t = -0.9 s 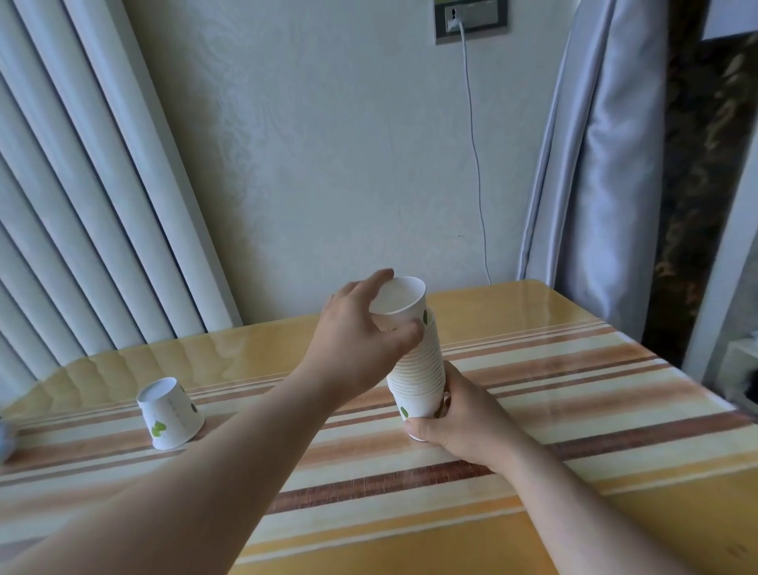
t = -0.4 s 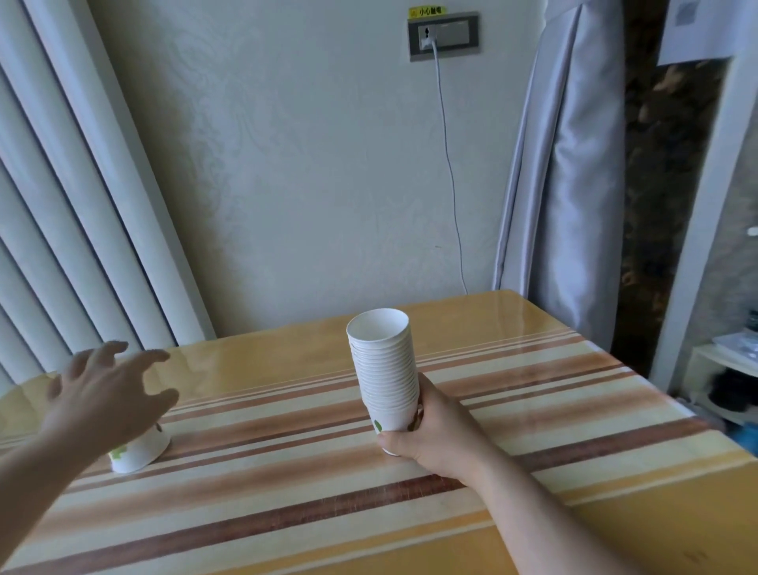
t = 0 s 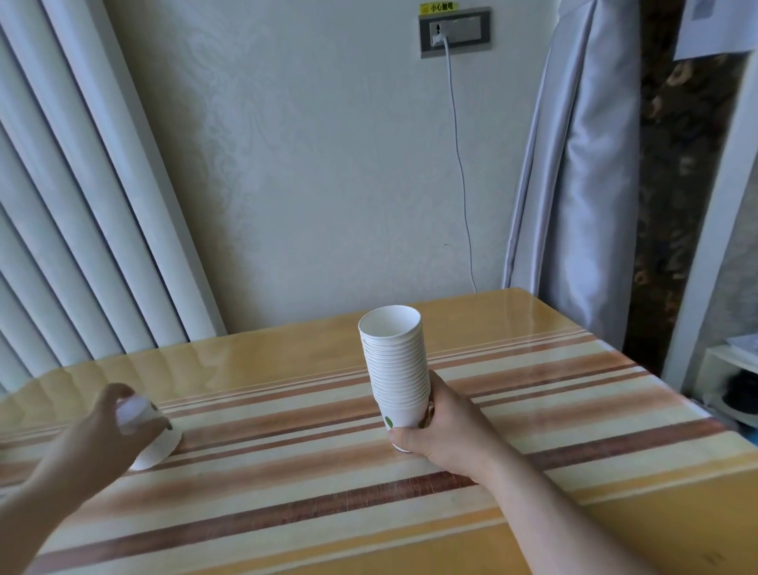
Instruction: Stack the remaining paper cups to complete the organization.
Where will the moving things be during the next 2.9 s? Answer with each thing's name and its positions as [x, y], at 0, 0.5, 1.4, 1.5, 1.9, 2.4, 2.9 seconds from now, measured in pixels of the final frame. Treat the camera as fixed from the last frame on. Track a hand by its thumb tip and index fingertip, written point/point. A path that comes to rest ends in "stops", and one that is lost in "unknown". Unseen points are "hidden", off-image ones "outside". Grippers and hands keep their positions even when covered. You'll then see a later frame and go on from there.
white paper cup with green leaf print: [147, 433] [252, 430] [293, 322] [322, 294] [364, 278] [384, 324] [384, 324]
left hand: [166, 427]/[135, 401] [242, 463]/[266, 397] [323, 357]/[289, 277] [350, 326]/[310, 259] [389, 301]/[333, 227] [391, 370]/[319, 277] [286, 451]/[272, 415]
right hand: [392, 437]/[400, 393] [392, 436]/[400, 391] [391, 435]/[397, 388] [390, 436]/[396, 388] [390, 436]/[398, 386] [391, 434]/[397, 386] [355, 439]/[365, 402]

